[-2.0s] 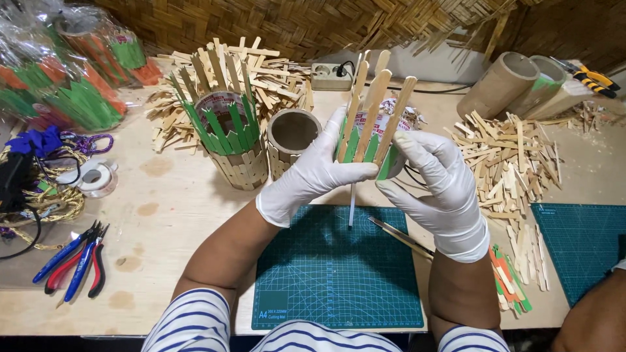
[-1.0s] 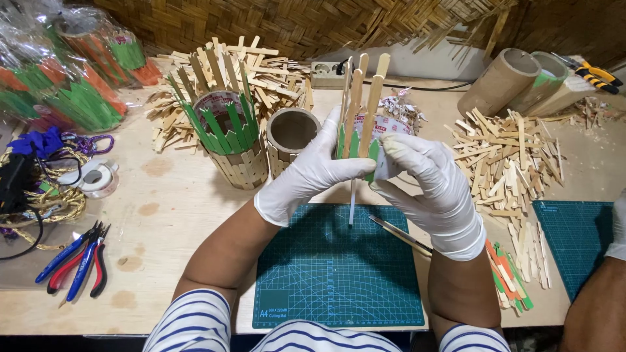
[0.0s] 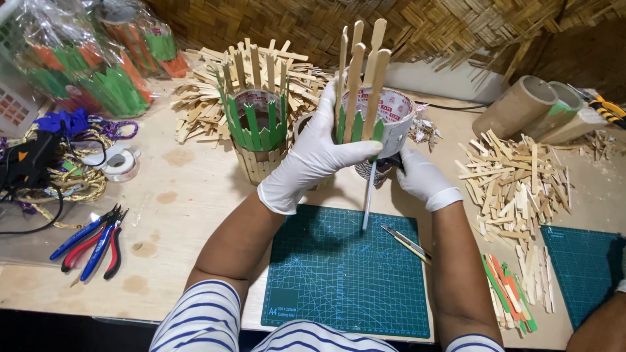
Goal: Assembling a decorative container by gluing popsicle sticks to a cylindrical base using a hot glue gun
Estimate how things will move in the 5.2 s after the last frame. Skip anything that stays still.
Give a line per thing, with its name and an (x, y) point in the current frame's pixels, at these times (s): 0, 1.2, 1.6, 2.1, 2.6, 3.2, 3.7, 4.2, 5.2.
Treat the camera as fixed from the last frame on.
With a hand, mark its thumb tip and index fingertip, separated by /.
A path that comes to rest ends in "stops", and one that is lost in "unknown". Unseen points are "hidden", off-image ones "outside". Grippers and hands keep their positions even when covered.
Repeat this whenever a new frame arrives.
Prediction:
tape roll core with glued popsicle sticks: (375, 119) (397, 138) (396, 139) (396, 143) (372, 119) (371, 120) (374, 122) (372, 122) (367, 114)
black hot glue gun: (385, 162) (487, 136) (475, 129) (491, 127) (449, 173) (444, 179) (443, 181) (440, 180) (434, 177)
left hand: (384, 152)/(349, 74) (402, 169)/(379, 97) (404, 170)/(383, 99) (404, 170)/(386, 103) (375, 141)/(348, 73) (371, 144)/(343, 71) (374, 146)/(345, 73) (373, 146)/(343, 72) (375, 144)/(343, 67)
right hand: (393, 170)/(393, 148) (413, 151)/(445, 144) (428, 159)/(450, 131) (443, 171)/(447, 120) (436, 188)/(439, 171) (441, 213)/(423, 189) (440, 205)/(418, 191) (425, 204)/(426, 198) (431, 196)/(430, 192)

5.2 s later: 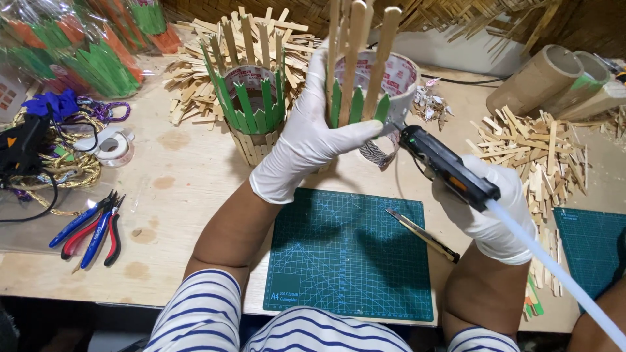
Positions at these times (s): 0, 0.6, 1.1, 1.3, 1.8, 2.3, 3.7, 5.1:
tape roll core with glued popsicle sticks: (372, 92) (331, 92) (327, 96) (337, 98) (350, 103) (350, 103) (389, 121) (393, 118)
black hot glue gun: (447, 166) (409, 137) (432, 139) stops
long notched plain popsicle stick: hidden hidden hidden hidden hidden hidden (493, 187) (454, 191)
left hand: (381, 127)/(345, 37) (333, 140)/(312, 74) (317, 142)/(307, 108) (321, 131)/(306, 98) (348, 145)/(323, 55) (353, 155)/(319, 67) (395, 157)/(367, 51) (398, 149)/(379, 61)
right hand: (440, 181)/(439, 176) (408, 151)/(414, 125) (553, 253)/(544, 243) (538, 274)/(534, 270) (492, 267)/(489, 254) (484, 264)/(488, 254) (525, 179)/(521, 163) (472, 185)/(496, 154)

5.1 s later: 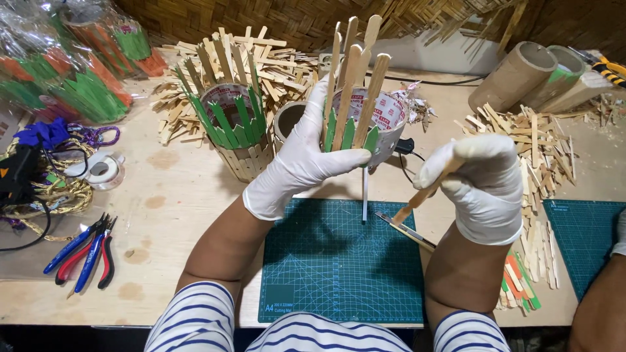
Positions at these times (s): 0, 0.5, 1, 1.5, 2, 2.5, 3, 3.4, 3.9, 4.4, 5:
tape roll core with glued popsicle sticks: (364, 126) (360, 122) (365, 129) (371, 133) (374, 129) (380, 137) (386, 150) (382, 155) (380, 145) stops
long notched plain popsicle stick: (427, 192) (447, 176) (505, 179) (481, 154) (471, 150) (473, 147) (452, 149) (440, 146) (434, 139) stops
left hand: (370, 155)/(347, 74) (367, 152)/(341, 66) (371, 158)/(350, 71) (377, 162)/(360, 80) (373, 157)/(359, 81) (369, 152)/(372, 95) (369, 164)/(374, 101) (381, 175)/(371, 99) (385, 178)/(369, 89) stops
right hand: (444, 185)/(463, 154) (452, 176)/(438, 152) (467, 192)/(426, 193) (438, 175)/(436, 170) (425, 179)/(555, 120) (433, 172)/(548, 100) (427, 176)/(516, 92) (414, 174)/(494, 87) (403, 170)/(474, 92) (400, 174)/(472, 99) (399, 177)/(466, 103)

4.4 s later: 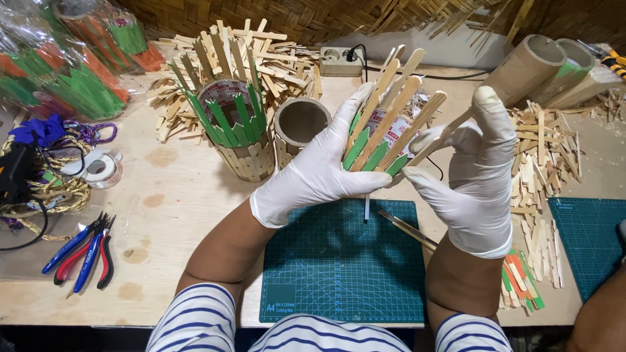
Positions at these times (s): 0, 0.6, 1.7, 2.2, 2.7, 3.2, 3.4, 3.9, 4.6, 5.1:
tape roll core with glued popsicle sticks: (384, 145) (386, 142) (377, 129) (374, 133) (373, 130) (359, 113) (360, 111) (348, 102) (373, 125) (371, 127)
black hot glue gun: (368, 207) (368, 207) (368, 207) (368, 207) (368, 207) (368, 207) (398, 143) (397, 129) (470, 126) (418, 149)
long notched plain popsicle stick: (440, 140) (437, 140) (408, 114) (398, 109) (396, 109) (373, 89) (370, 88) (355, 74) (404, 105) (419, 82)
left hand: (389, 181)/(373, 85) (389, 182)/(376, 87) (379, 156)/(368, 81) (382, 168)/(359, 75) (382, 166)/(355, 71) (367, 150)/(332, 52) (363, 150)/(328, 50) (355, 141)/(315, 48) (385, 162)/(354, 63) (389, 163)/(362, 69)
right hand: (404, 175)/(482, 97) (403, 178)/(475, 101) (387, 179)/(433, 117) (381, 170)/(409, 125) (381, 166)/(398, 126) (400, 139)/(392, 106) (395, 155)/(386, 113) (402, 138)/(391, 109) (465, 117)/(433, 95) (430, 139)/(409, 115)

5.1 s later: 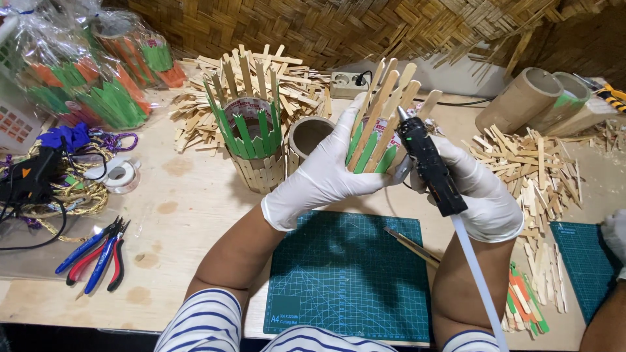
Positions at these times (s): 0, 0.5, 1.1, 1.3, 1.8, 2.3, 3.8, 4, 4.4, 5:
tape roll core with glued popsicle sticks: (381, 147) (382, 148) (361, 122) (362, 123) (358, 119) (358, 122) (360, 126) stops
black hot glue gun: (428, 164) (432, 170) (476, 178) (475, 169) (473, 148) (450, 173) (446, 178) (445, 178) (448, 179) (452, 179)
long notched plain popsicle stick: (426, 108) (433, 112) (367, 89) (367, 91) (365, 86) (368, 90) stops
left hand: (398, 180)/(374, 94) (394, 180)/(374, 95) (363, 147)/(332, 67) (363, 150)/(331, 69) (361, 144)/(328, 65) (358, 151)/(311, 75) (361, 154)/(326, 71) stops
right hand: (436, 159)/(416, 137) (435, 155)/(409, 154) (476, 165)/(428, 148) (479, 171)/(430, 142) (474, 202)/(431, 147) (432, 199)/(439, 168) (427, 203)/(437, 175) (426, 202)/(435, 180) (430, 205)/(440, 174) (430, 204)/(438, 181)

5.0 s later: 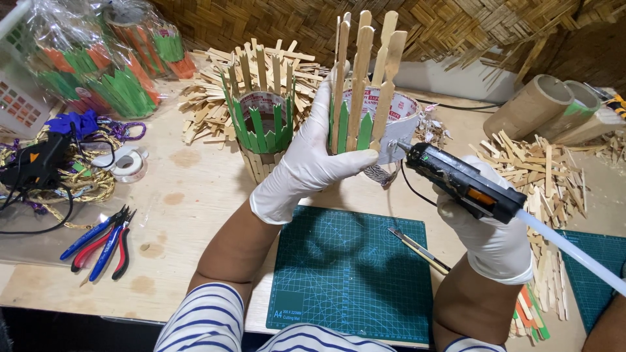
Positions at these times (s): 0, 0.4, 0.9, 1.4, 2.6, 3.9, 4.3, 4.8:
tape roll core with glued popsicle sticks: (374, 125) (374, 125) (344, 112) (302, 150) (357, 228) (369, 223) (363, 224) (368, 218)
black hot glue gun: (464, 182) (455, 183) (413, 143) (402, 149) stops
long notched plain popsicle stick: (387, 91) (388, 91) (344, 86) (213, 171) (348, 207) (364, 203) (362, 205) (373, 197)
short green stick piece: hidden hidden hidden hidden hidden hidden (385, 237) (397, 232)
left hand: (375, 153)/(339, 66) (375, 153)/(334, 65) (356, 155)/(333, 112) (341, 211)/(317, 111) (350, 242)/(357, 197) (365, 236)/(367, 192) (364, 247)/(359, 193) (365, 236)/(356, 185)
right hand: (440, 206)/(449, 183) (433, 199)/(441, 195) (413, 164)/(418, 147) (456, 191)/(455, 161) (556, 315)/(555, 300) (499, 251)/(508, 234) (385, 229)/(393, 225) (394, 251)/(406, 218)

